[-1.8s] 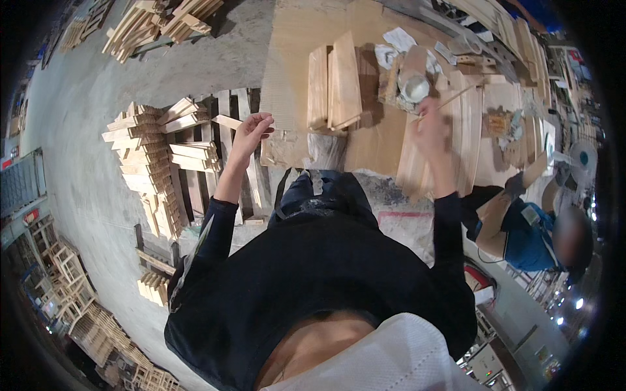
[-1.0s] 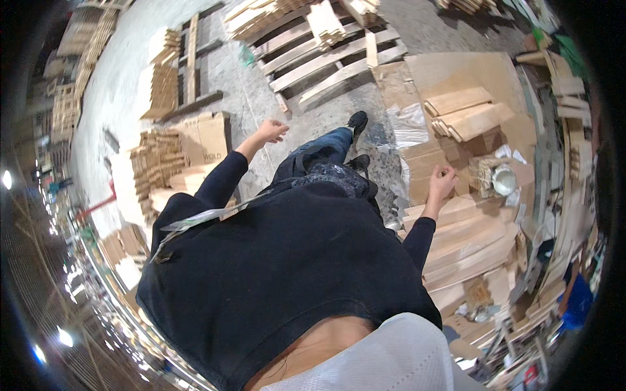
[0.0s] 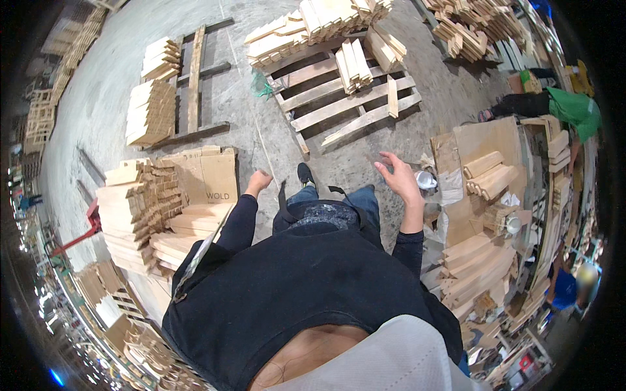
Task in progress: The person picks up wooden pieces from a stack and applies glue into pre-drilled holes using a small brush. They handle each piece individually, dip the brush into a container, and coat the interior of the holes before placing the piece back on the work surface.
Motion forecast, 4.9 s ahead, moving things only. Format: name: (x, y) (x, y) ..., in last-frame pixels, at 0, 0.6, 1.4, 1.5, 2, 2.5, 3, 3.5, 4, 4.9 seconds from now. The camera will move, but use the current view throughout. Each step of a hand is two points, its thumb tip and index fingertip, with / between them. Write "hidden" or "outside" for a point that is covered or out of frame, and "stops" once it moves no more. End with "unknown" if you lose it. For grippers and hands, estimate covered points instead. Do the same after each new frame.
bundle of angle-cut wooden pieces: outside outside outside outside (360, 6) outside (372, 2) outside (384, 19) (485, 150)
left hand: (271, 177)/(268, 178) (282, 147)/(277, 148) (320, 45)/(315, 48) (334, 34)/(327, 38) (353, 8)/(345, 13) outside outside/(365, 2) outside (371, 16)/(370, 25) (490, 140)/(481, 147)
right hand: (378, 164)/(384, 154) (369, 123)/(374, 117) (409, 74)/(409, 77) (405, 70)/(405, 73) (390, 27)/(390, 27) outside (382, 2)/(385, 5) outside/(374, 7) (381, 30)/(392, 38) (483, 160)/(483, 172)

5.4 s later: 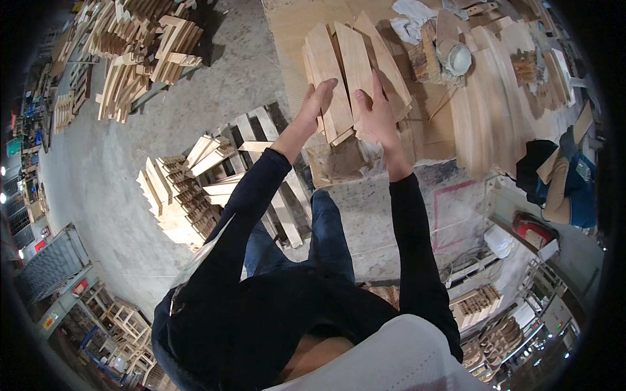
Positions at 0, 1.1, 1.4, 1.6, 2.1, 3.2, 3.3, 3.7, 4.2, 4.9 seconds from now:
small bundle of drilled wooden pieces: (155, 184) (155, 184) (155, 184) (155, 184) (155, 184) (204, 236) (213, 238) (217, 244) (314, 173) (382, 65)
left hand: (327, 80)/(330, 79) (325, 99)/(333, 97) (247, 177)/(257, 175) (219, 211)/(227, 209) (189, 211)/(187, 214) (227, 251)/(217, 245) (233, 251)/(223, 245) (227, 266)/(217, 248) (209, 222)/(183, 193) (214, 253)/(196, 239)
right hand: (356, 93)/(376, 72) (408, 63)/(410, 56) (313, 75)/(313, 60) (213, 169)/(203, 155) (185, 184)/(175, 182) (216, 235)/(207, 218) (227, 237)/(220, 217) (252, 254)/(227, 218) (298, 163)/(305, 121) (365, 43)/(384, 35)

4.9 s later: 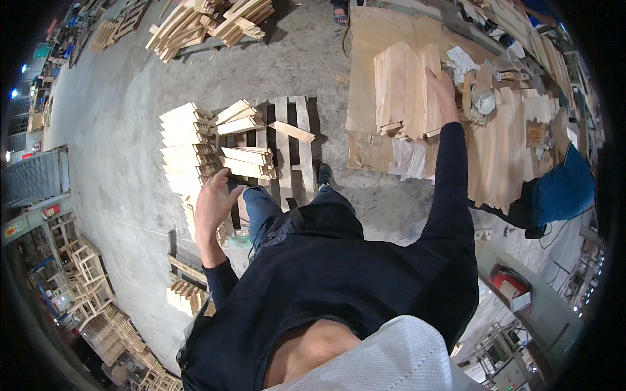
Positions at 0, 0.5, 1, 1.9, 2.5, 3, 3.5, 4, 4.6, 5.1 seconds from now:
wide bundle of angle-cut wooden pieces: (184, 156) (184, 156) (184, 156) (188, 179) (190, 183) (186, 187) (187, 189) (189, 200) (228, 163) (380, 105)
left hand: (241, 189)/(226, 171) (260, 198)/(245, 186) (269, 216)/(256, 209) (190, 195)/(201, 192) (191, 196)/(201, 189) (188, 198)/(198, 192) (193, 200)/(201, 191) (199, 213)/(209, 207) (220, 189)/(237, 185) (319, 92)/(342, 95)
right hand: (421, 69)/(435, 70) (427, 80)/(447, 67) (363, 81)/(374, 54) (227, 161)/(231, 166) (231, 171)/(234, 173) (205, 169)/(214, 175) (207, 170)/(211, 175) (224, 184)/(227, 186) (266, 156)/(264, 161) (409, 132)/(394, 124)

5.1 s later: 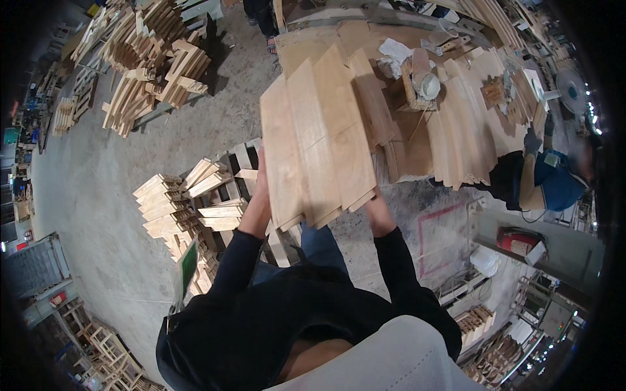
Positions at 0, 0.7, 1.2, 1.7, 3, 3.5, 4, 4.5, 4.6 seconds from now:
wide bundle of angle-cut wooden pieces: (318, 137) (358, 107) (361, 104) (357, 106) (349, 99) (347, 97) (342, 105) (342, 96) (333, 96)
left hand: (261, 141)/(286, 134) (313, 101)/(333, 104) (312, 103)/(328, 108) (320, 95)/(316, 101) (322, 215)/(323, 206) (339, 141)/(359, 144) (349, 152)/(347, 158) (307, 127)/(286, 131) (306, 126)/(287, 133)
right hand: (359, 149)/(344, 145) (400, 112)/(385, 112) (411, 92)/(392, 99) (391, 84)/(375, 85) (379, 66)/(368, 62) (368, 67)/(356, 66) (359, 74)/(356, 74) stops

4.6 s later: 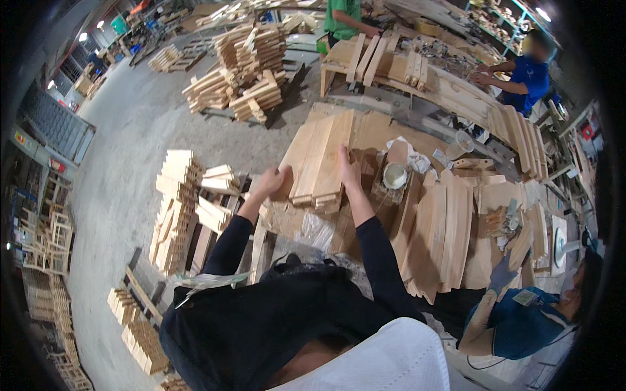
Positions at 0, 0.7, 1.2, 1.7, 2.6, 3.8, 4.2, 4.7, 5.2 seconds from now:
left hand: (285, 165)/(276, 167) (307, 158)/(290, 161) (305, 158)/(287, 158) (303, 158)/(286, 157) (304, 158)/(287, 161) (305, 158)/(289, 161) (305, 157)/(288, 162) (304, 158)/(288, 162) (300, 158)/(283, 156)
right hand: (339, 145)/(346, 148) (345, 149)/(354, 151) (343, 148)/(353, 144) (342, 148)/(351, 140) (346, 149)/(353, 142) (348, 149)/(354, 143) (348, 149)/(354, 143) (347, 150)/(353, 145) (371, 182)/(371, 174)

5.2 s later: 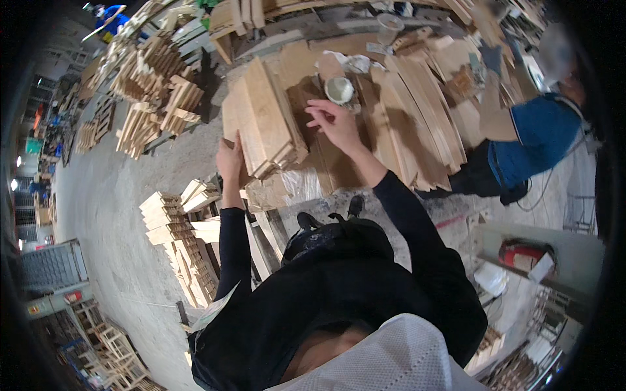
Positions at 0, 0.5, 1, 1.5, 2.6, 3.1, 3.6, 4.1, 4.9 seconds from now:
long curved wooden slat: (407, 127) (407, 127) (407, 127) (402, 124) (398, 129) (389, 146) (394, 125) (397, 119) (393, 123)
right hand: (317, 111)/(313, 103) (412, 143)/(431, 130) (401, 143)/(426, 129) (397, 146)/(416, 133) (395, 150)/(409, 134) (388, 154)/(399, 134) (399, 159)/(418, 154) (395, 157)/(415, 145) (394, 153)/(408, 150)

